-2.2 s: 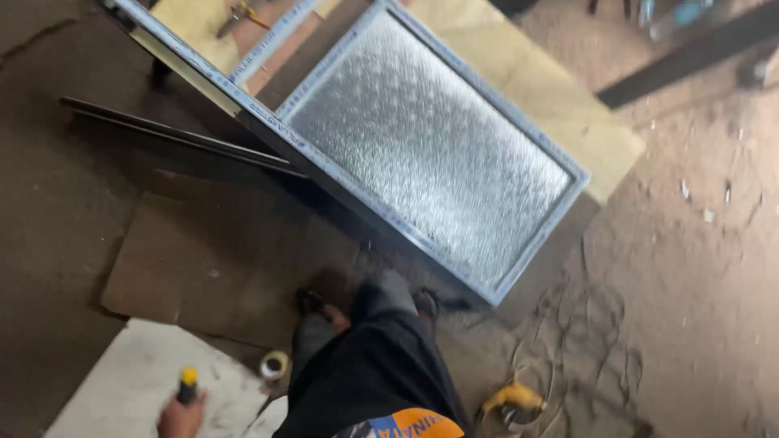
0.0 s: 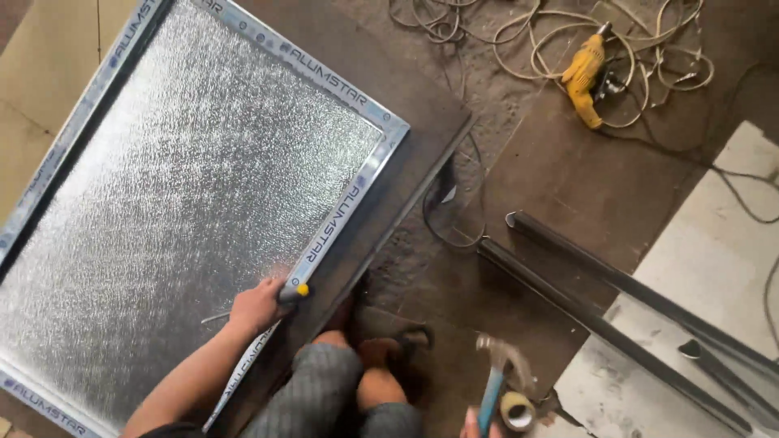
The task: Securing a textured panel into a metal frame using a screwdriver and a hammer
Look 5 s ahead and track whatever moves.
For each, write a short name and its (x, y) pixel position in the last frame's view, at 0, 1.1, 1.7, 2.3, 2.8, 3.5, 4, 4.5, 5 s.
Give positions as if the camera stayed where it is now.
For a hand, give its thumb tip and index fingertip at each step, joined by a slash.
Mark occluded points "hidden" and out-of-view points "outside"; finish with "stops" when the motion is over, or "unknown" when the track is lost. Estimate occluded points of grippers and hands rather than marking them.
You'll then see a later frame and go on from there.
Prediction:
screwdriver with grey and yellow handle: (285, 294) (396, 167) (404, 135) (401, 135) (391, 134) (388, 138) (387, 147) (381, 157) (384, 162)
claw hammer with blue handle: (493, 387) (405, 219) (401, 180) (416, 180) (418, 186) (408, 198) (406, 197) (394, 205) (389, 224)
left hand: (295, 308)/(284, 285) (397, 180)/(399, 157) (412, 143)/(401, 135) (410, 144)/(395, 136) (399, 142)/(387, 135) (399, 143)/(385, 142) (394, 154)/(384, 147) (385, 168)/(379, 157) (394, 173)/(390, 162)
right hand: (470, 415)/(472, 416) (391, 230)/(394, 229) (386, 191)/(394, 191) (398, 194)/(400, 196) (399, 201)/(402, 203) (388, 207)/(393, 211) (388, 208)/(393, 218) (376, 216)/(381, 226) (375, 234)/(380, 239)

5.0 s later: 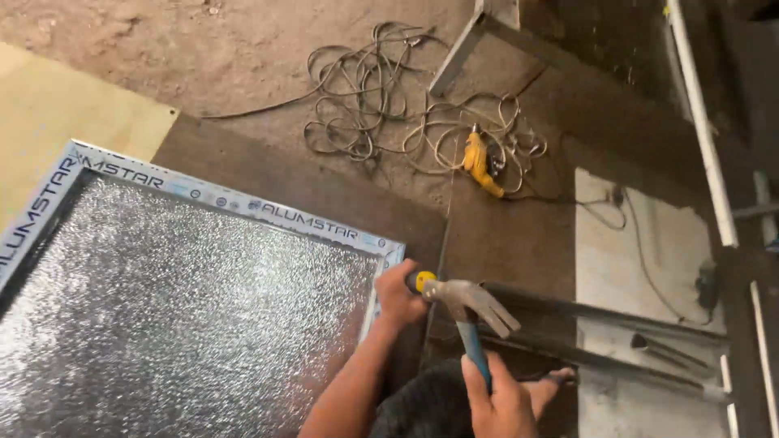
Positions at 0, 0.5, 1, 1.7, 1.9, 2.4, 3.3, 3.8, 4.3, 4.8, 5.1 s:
screwdriver with grey and yellow handle: (414, 281) (410, 281) (423, 278) (416, 273) (421, 276) (423, 282) (418, 290) (417, 301) (433, 288) (423, 276) (428, 279)
claw hammer with blue handle: (472, 346) (481, 350) (499, 331) (503, 314) (512, 330) (510, 334) (494, 340) (514, 354) (526, 359) (502, 337) (520, 330)
left hand: (431, 289)/(420, 279) (429, 285)/(417, 277) (436, 281)/(425, 275) (434, 273)/(419, 271) (433, 278)/(422, 276) (434, 285)/(420, 287) (428, 299)/(415, 294) (433, 301)/(414, 305) (439, 297)/(425, 289) (437, 278)/(418, 282) (444, 281)/(425, 281)
right hand: (469, 363)/(465, 366) (477, 373)/(474, 373) (493, 350)/(483, 355) (493, 332)/(487, 338) (495, 344)/(491, 349) (493, 350)/(491, 354) (485, 360)/(489, 382) (503, 374)/(500, 387) (512, 378)/(505, 386) (485, 351)/(484, 358) (506, 349)/(500, 357)

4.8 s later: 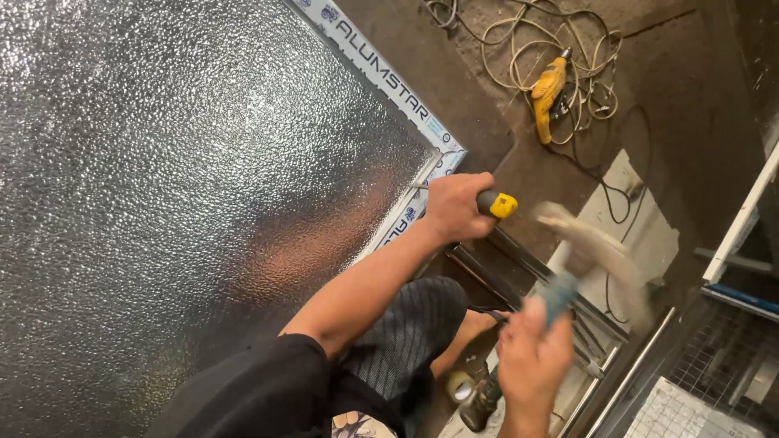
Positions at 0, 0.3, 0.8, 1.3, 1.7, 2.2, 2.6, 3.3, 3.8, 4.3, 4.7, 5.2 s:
screwdriver with grey and yellow handle: (486, 201) (492, 207) (483, 208) (492, 195) (496, 192) (498, 189) (504, 186) (490, 219) (485, 210) (478, 215) (471, 225) (468, 242)
claw hammer with blue handle: (556, 299) (581, 302) (548, 290) (545, 275) (595, 296) (600, 298) (589, 287) (584, 311) (575, 309) (584, 325) (566, 328) (566, 342)
left hand: (500, 209)/(479, 204) (507, 216)/(488, 207) (497, 214)/(478, 211) (496, 207)/(489, 196) (510, 202)/(490, 194) (510, 200)/(494, 190) (515, 198)/(500, 186) (491, 229)/(482, 214) (499, 217)/(479, 210) (487, 223)/(469, 220) (478, 234)/(467, 227) (468, 250)/(460, 243)
right hand: (534, 305)/(523, 308) (558, 312)/(542, 315) (534, 299)/(518, 308) (529, 285)/(517, 295) (571, 301)/(554, 305) (574, 302)/(558, 306) (564, 293)/(548, 297) (563, 318)/(546, 321) (547, 313)/(536, 315) (557, 331)/(541, 332) (544, 335)/(528, 335) (543, 345)/(527, 348)

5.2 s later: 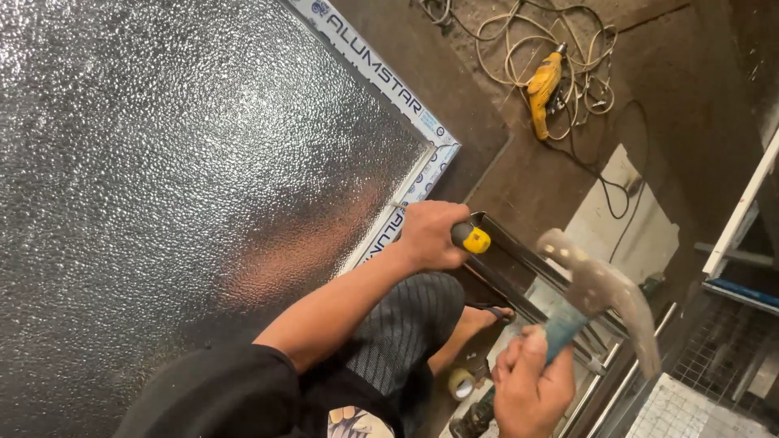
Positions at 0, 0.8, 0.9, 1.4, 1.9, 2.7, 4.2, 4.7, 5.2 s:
screwdriver with grey and yellow handle: (461, 234) (458, 222) (456, 224) (462, 219) (459, 225) (448, 231) (450, 251) (440, 251) (441, 256)
claw hammer with blue handle: (560, 330) (529, 300) (546, 313) (554, 319) (577, 341) (517, 314) (505, 332) (506, 331) (501, 341)
left hand: (462, 241)/(454, 235) (467, 230)/(452, 226) (468, 231)/(453, 226) (470, 228)/(456, 222) (469, 232)/(454, 229) (460, 237)/(445, 233) (447, 263)/(442, 251) (442, 262)/(434, 252) (442, 266)/(435, 256)
right hand: (537, 334)/(521, 338) (515, 314)/(502, 327) (527, 324)/(512, 328) (527, 324)/(518, 324) (552, 344)/(534, 343) (503, 325)/(489, 341) (487, 342)/(480, 352) (489, 341)/(484, 336) (489, 353)/(475, 359)

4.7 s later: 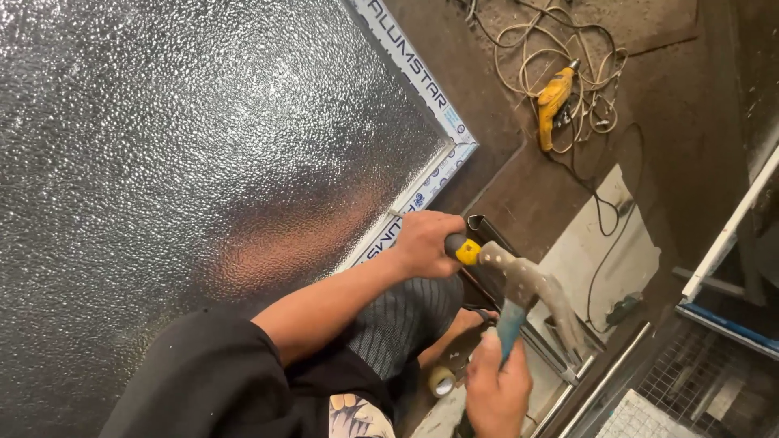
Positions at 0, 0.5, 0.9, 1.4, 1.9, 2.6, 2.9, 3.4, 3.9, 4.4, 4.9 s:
screwdriver with grey and yellow handle: (454, 245) (454, 250) (454, 258) (453, 250) (451, 258) (444, 261) (442, 266) (441, 274) (435, 275) (432, 281) (424, 290)
claw hammer with blue handle: (509, 327) (505, 336) (497, 341) (554, 383) (533, 374) (504, 350) (572, 416) (550, 406) (539, 402) (508, 390) (482, 376)
left hand: (454, 256)/(448, 245) (454, 260)/(449, 249) (447, 269)/(447, 254) (449, 263)/(447, 249) (450, 268)/(445, 256) (441, 273)/(434, 263) (448, 275)/(437, 263) (446, 280)/(433, 272) (438, 283)/(431, 273) (434, 291)/(428, 280) (422, 297)/(415, 287)
right hand: (492, 335)/(485, 331) (493, 346)/(477, 351) (483, 348)/(474, 362) (526, 381)/(514, 388) (509, 367)/(506, 368) (490, 354)/(476, 368) (547, 415)/(546, 392) (521, 403)/(514, 402) (511, 391)/(501, 402) (488, 390)/(479, 400) (464, 380)/(455, 398)

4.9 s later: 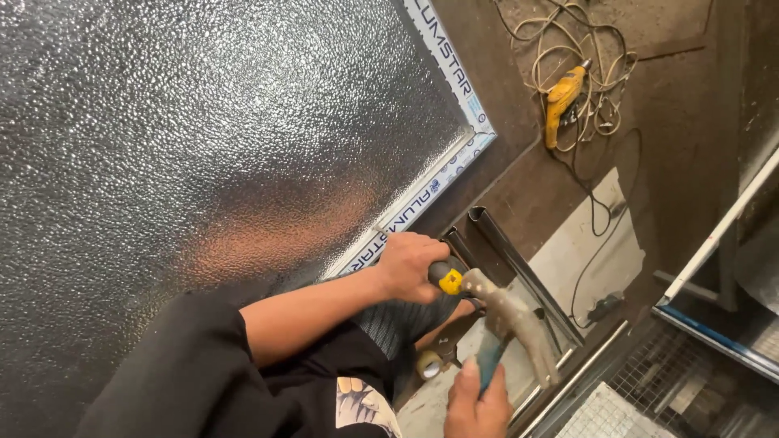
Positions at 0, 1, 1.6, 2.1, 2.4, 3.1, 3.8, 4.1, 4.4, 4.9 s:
screwdriver with grey and yellow handle: (439, 273) (424, 290) (418, 291) (375, 367) (347, 271) (347, 279) (429, 287) (437, 279) (440, 272) (438, 272)
claw hammer with blue handle: (489, 358) (500, 395) (493, 420) (481, 436) outside (463, 405) (489, 412) (484, 390) (528, 417) (493, 378)
left hand: (436, 280)/(431, 270) (423, 299)/(417, 287) (423, 304)/(419, 288) (379, 364)/(380, 354) (346, 290)/(369, 251) (343, 282)/(364, 269) (419, 294)/(427, 280) (426, 288)/(430, 275) (433, 282)/(436, 268) (430, 283)/(436, 269)
right hand: (473, 361)/(462, 378) (483, 398)/(468, 396) (460, 389)/(449, 403) outside/(452, 435) outside/(461, 435) (456, 411)/(436, 409) (474, 418)/(455, 415) (472, 395)/(454, 397) (505, 425)/(499, 397) (480, 380)/(464, 380)

